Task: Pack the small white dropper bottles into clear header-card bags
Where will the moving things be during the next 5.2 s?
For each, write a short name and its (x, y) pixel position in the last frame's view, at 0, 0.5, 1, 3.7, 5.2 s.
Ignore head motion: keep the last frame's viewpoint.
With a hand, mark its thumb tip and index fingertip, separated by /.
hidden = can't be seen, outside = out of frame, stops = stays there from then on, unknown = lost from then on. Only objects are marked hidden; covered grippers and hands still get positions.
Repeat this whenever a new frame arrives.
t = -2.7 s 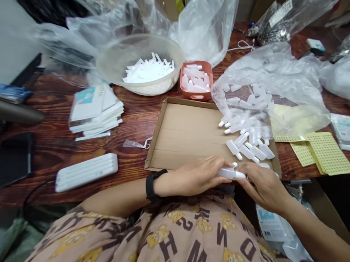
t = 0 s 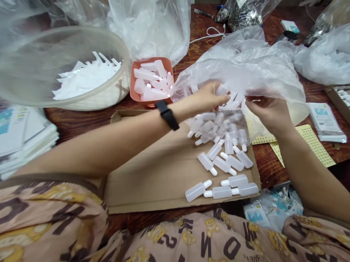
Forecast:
white dropper bottle: (222, 90) (201, 156) (201, 197) (185, 180) outside
large translucent plastic bag of bottles: (241, 79) (236, 91) (236, 91) (238, 77) (224, 181)
left hand: (226, 101)/(228, 96) (227, 171)/(220, 162) (210, 211)/(208, 193) (191, 193)/(197, 172) outside
right hand: (245, 103)/(243, 95) (223, 167)/(214, 167) (218, 198)/(226, 192) (207, 90)/(211, 82) outside

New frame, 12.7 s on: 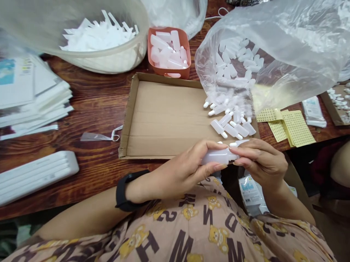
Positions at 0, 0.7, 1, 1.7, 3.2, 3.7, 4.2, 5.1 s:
white dropper bottle: (220, 156) (188, 168) (186, 177) (190, 180) hidden hidden hidden hidden
large translucent plastic bag of bottles: (271, 55) (271, 55) (271, 55) (271, 55) (271, 55) (271, 55) (271, 55) (267, 67)
left hand: (222, 166)/(227, 151) (189, 175)/(191, 162) (190, 183)/(193, 169) (188, 182)/(192, 172) (186, 80)/(183, 51) (173, 153)/(176, 153) (193, 99)/(182, 97) (208, 52)/(202, 62)
right hand: (233, 160)/(231, 148) (214, 166)/(214, 148) (211, 177)/(203, 173) (199, 189)/(199, 176) (220, 177)/(214, 171) unknown

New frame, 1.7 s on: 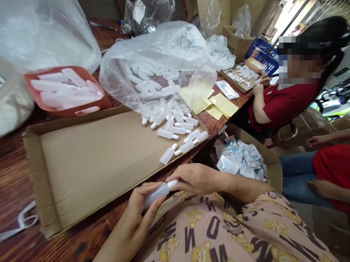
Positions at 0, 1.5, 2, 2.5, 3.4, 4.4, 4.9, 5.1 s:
large translucent plastic bag of bottles: (159, 69) (159, 69) (159, 69) (159, 69) (173, 63) (157, 57) (144, 61) (144, 61)
left hand: (157, 198)/(157, 186) (98, 110)/(77, 86) (129, 184)/(135, 182) (117, 123)/(109, 127) (110, 79)/(107, 88) (104, 199)/(117, 187) (106, 214)/(117, 200) (100, 219)/(109, 204)
right hand: (169, 194)/(167, 184) (182, 171)/(176, 171) unknown

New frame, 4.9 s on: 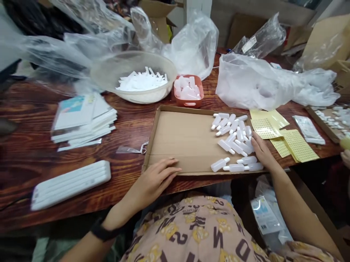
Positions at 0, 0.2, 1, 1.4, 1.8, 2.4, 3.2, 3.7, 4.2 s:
white dropper bottle: (219, 164) (219, 164) (219, 164) (219, 164) (205, 162) (218, 150) (201, 167) (178, 150) (170, 155)
white dropper bottle: hidden hidden hidden hidden hidden (202, 108) (197, 155) (188, 146) (172, 149)
left hand: (173, 176)/(179, 171) (169, 176)/(175, 170) (45, 113)/(31, 111) (161, 111)/(165, 109) (191, 100)/(197, 96) (199, 101)/(207, 105) (203, 155)/(209, 162) (189, 142)/(190, 139) (161, 147)/(179, 143)
right hand: (252, 139)/(249, 130) (249, 136)/(247, 125) (230, 155)/(222, 144) (221, 160)/(214, 157) (205, 165)/(199, 158) (215, 152)/(214, 143) (197, 146)/(193, 139) (198, 159)/(199, 146) (179, 166)/(185, 144)

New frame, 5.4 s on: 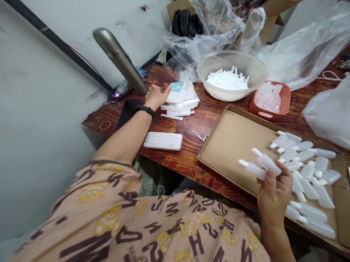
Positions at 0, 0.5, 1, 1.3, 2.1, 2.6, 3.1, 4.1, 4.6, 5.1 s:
white dropper bottle: (253, 170) (253, 173) (254, 178) (252, 177) (272, 168) (263, 164) (254, 162) (260, 173) (259, 173) (252, 167)
white dropper bottle: (267, 162) (264, 164) (265, 168) (263, 166) (297, 166) (292, 167) (274, 162) (274, 166) (273, 170) (263, 159)
clear bag with blue and white header card: (177, 92) (174, 86) (188, 91) (201, 95) (234, 123) (238, 132) (239, 133) (243, 138) (240, 147) (245, 151)
left hand: (179, 90)/(174, 86) (168, 86)/(170, 88) unknown
right hand: (270, 169)/(274, 164) (266, 170)/(270, 164) (268, 175)/(269, 168) (267, 173)/(268, 166) (294, 175)/(301, 173) (286, 175)/(292, 174) (273, 171)/(277, 165) (273, 176)/(276, 167) (271, 178)/(269, 167) (261, 185)/(275, 167)

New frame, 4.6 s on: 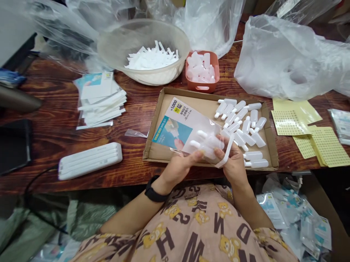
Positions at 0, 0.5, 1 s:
white dropper bottle: (203, 148) (197, 146) (196, 145)
white dropper bottle: (212, 140) (203, 134) (201, 136)
clear bag with blue and white header card: (187, 131) (192, 133) (205, 143)
left hand: (207, 147)/(203, 135) (197, 131)/(190, 120) (212, 145)/(209, 130)
right hand: (212, 149)/(213, 138) (209, 158)/(216, 137) (208, 151)/(212, 132)

